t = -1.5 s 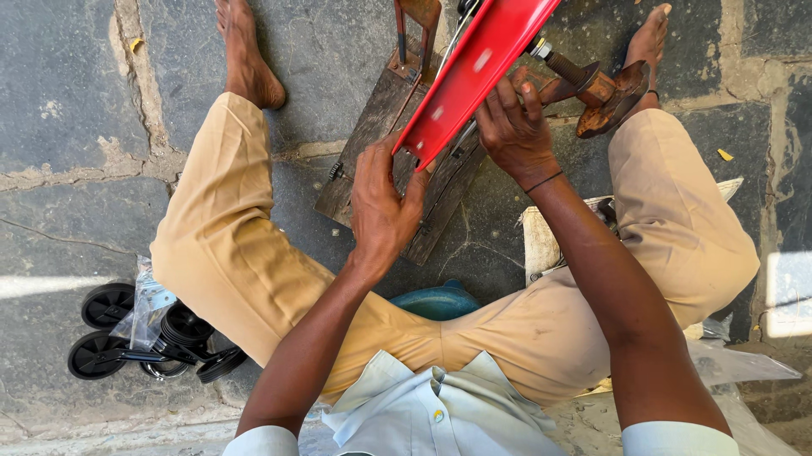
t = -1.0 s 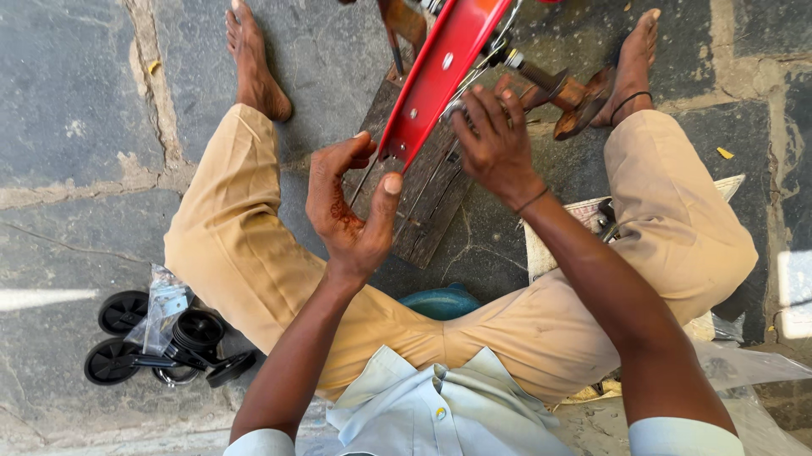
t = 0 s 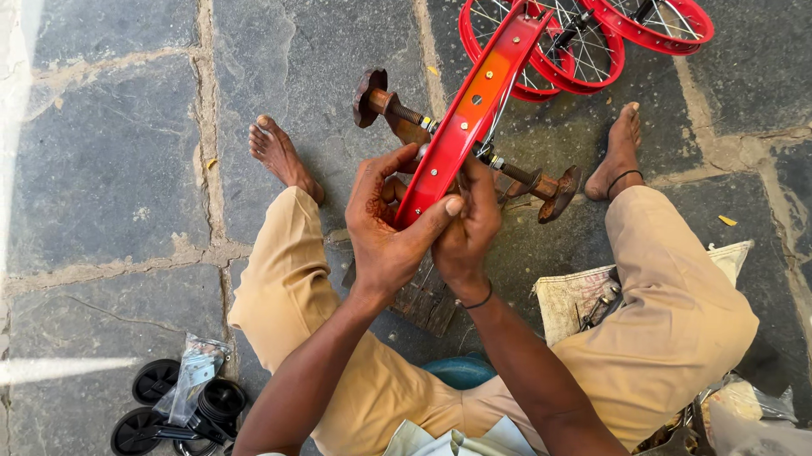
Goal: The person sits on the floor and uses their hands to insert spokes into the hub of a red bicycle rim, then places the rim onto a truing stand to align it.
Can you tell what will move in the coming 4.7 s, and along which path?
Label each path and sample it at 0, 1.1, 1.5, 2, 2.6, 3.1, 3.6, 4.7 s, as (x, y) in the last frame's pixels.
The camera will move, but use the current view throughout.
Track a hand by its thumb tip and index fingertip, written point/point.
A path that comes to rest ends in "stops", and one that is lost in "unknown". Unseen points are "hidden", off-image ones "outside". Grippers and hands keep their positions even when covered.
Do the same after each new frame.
red spoked bicycle wheel: (467, 124) (458, 123) (462, 121) (455, 125) (452, 135) (459, 126) (447, 145) (438, 155)
small round metal spoke wrench: hidden hidden (456, 178) hidden hidden (465, 173) (444, 223) (455, 190)
left hand: (456, 202)/(414, 151) (459, 211)/(432, 152) (453, 210)/(434, 152) (452, 205)/(420, 149) (444, 209)/(405, 159) (450, 201)/(413, 135) (306, 213)/(323, 214) (366, 222)/(378, 228)
right hand: (447, 188)/(452, 153) (415, 181)/(448, 159) (424, 179)/(454, 158) (420, 191)/(443, 156) (438, 196)/(440, 163) (453, 201)/(469, 174) (441, 227)/(442, 215) (453, 208)/(450, 189)

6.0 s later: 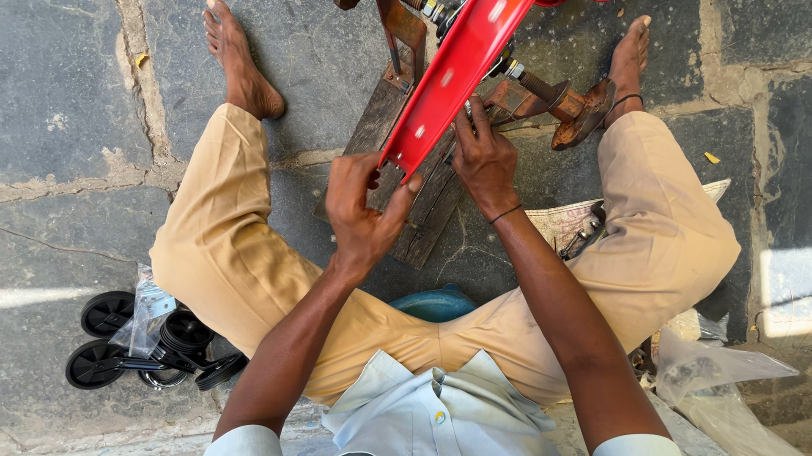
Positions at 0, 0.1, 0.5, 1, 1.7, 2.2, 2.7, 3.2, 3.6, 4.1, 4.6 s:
red spoked bicycle wheel: (457, 63) (459, 65) (459, 70) (455, 71) (480, 33) outside outside (539, 9) (543, 22) (532, 22) (547, 13)
small round metal spoke wrench: (467, 108) (467, 107) hidden hidden (460, 125) hidden hidden hidden (486, 67) (487, 65) (509, 79)
left hand: (416, 179)/(389, 150) (415, 191)/(375, 150) (420, 182)/(387, 151) (415, 180)/(389, 153) (413, 174)/(361, 104) (511, 114)/(475, 29) (503, 116)/(472, 40) (490, 125)/(459, 70) (514, 122)/(451, 21) (501, 127)/(442, 34) (498, 122)/(467, 60)
right hand: (462, 132)/(460, 104) (463, 131)/(461, 104) (464, 132)/(460, 101) (462, 132)/(459, 103) (453, 153)/(465, 128) (500, 94)/(525, 40) (485, 108)/(496, 60) (485, 102)/(502, 44) (464, 82)/(485, 45) (482, 77)/(477, 28) (486, 93)/(514, 49)

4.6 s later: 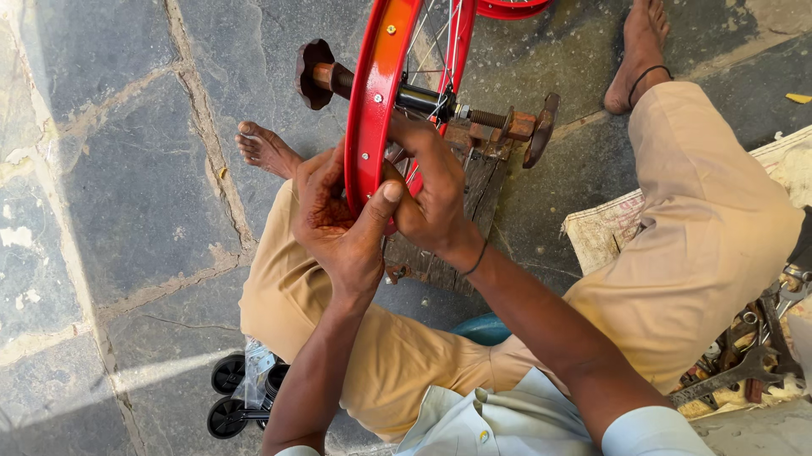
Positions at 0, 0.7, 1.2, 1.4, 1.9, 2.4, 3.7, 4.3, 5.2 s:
red spoked bicycle wheel: (406, 94) (402, 87) (396, 99) (396, 93) (382, 105) (414, 96) (416, 108) (414, 115) (326, 151)
small round metal spoke wrench: (395, 152) hidden hidden hidden (405, 123) (442, 213) hidden hidden hidden
left hand: (395, 188)/(360, 148) (393, 182)/(356, 131) (387, 182)/(347, 136) (387, 176)/(344, 132) (384, 153)/(343, 91) (314, 181)/(337, 176) (359, 195)/(376, 194) (411, 210)/(382, 182) (336, 217)/(284, 198)
right hand: (381, 168)/(386, 131) (367, 166)/(380, 136) (382, 151)/(376, 119) (367, 150)/(377, 127) (409, 148)/(407, 121) (442, 223)/(441, 218) (461, 135)/(453, 123) stops

